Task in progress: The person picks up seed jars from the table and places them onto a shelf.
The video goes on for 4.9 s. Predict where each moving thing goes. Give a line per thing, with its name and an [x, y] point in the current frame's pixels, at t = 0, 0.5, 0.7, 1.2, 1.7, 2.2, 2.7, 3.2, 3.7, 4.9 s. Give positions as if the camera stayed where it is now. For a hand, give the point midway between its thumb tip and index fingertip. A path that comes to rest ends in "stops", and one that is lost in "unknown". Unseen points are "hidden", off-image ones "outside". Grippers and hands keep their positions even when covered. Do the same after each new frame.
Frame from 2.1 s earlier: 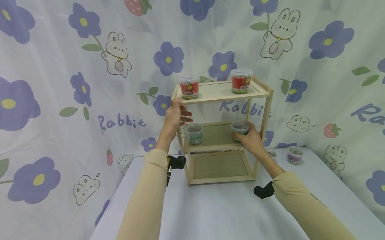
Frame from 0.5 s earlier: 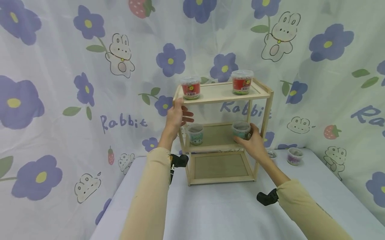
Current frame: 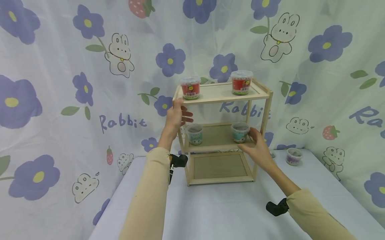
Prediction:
right hand: [240, 136] [243, 141] [245, 144] [251, 150] [257, 156] [261, 159] [269, 162] [272, 163] [270, 167] [268, 162]

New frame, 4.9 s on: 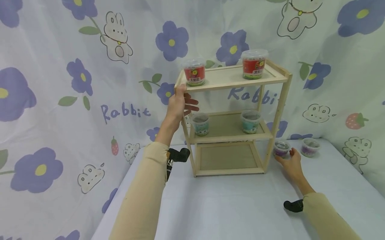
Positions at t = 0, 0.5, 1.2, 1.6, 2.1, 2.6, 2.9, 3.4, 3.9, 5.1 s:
seed jar with purple label: [282, 149] [282, 149] [281, 149] [283, 150] [284, 154] [286, 157] [288, 158] [292, 164] [293, 170] [274, 175]
right hand: [281, 153] [278, 150] [275, 149] [276, 149] [276, 152] [277, 156] [279, 158] [284, 164] [287, 170] [268, 175]

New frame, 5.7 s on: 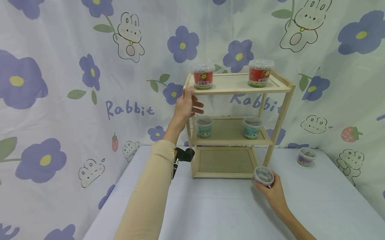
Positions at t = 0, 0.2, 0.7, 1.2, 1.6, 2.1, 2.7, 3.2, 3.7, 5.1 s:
seed jar with purple label: [263, 177] [260, 176] [252, 174] [240, 172] [227, 169] [215, 165] [208, 163] [205, 160] stops
right hand: [257, 177] [254, 176] [245, 174] [232, 173] [221, 170] [209, 166] [202, 165] [199, 161] stops

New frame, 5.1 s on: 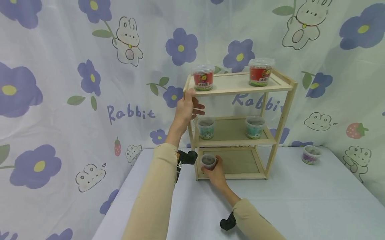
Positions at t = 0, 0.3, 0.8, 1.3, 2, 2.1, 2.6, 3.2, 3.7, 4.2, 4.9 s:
right hand: [203, 163] [205, 163] [209, 167] [212, 171] [217, 173] [217, 174] [220, 175] [226, 179] [235, 182] [254, 184] [284, 175]

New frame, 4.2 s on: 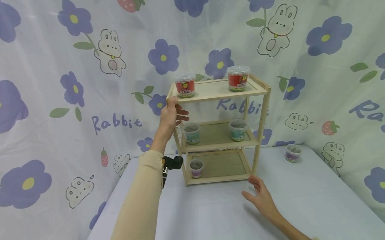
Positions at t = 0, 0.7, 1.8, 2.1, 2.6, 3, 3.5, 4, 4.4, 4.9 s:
right hand: [241, 185] [268, 175] [292, 164] [293, 160] [295, 157] [294, 154] stops

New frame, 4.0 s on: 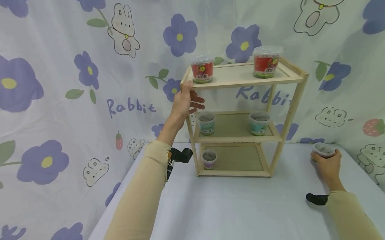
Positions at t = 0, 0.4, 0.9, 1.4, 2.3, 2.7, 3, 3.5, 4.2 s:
seed jar with purple label: [323, 153] [323, 153] [325, 155] [322, 159] [322, 166] [320, 170] [315, 172] [309, 177] [300, 176]
right hand: [323, 152] [321, 152] [322, 154] [318, 156] [318, 165] [317, 169] [313, 171] [308, 176] [297, 176]

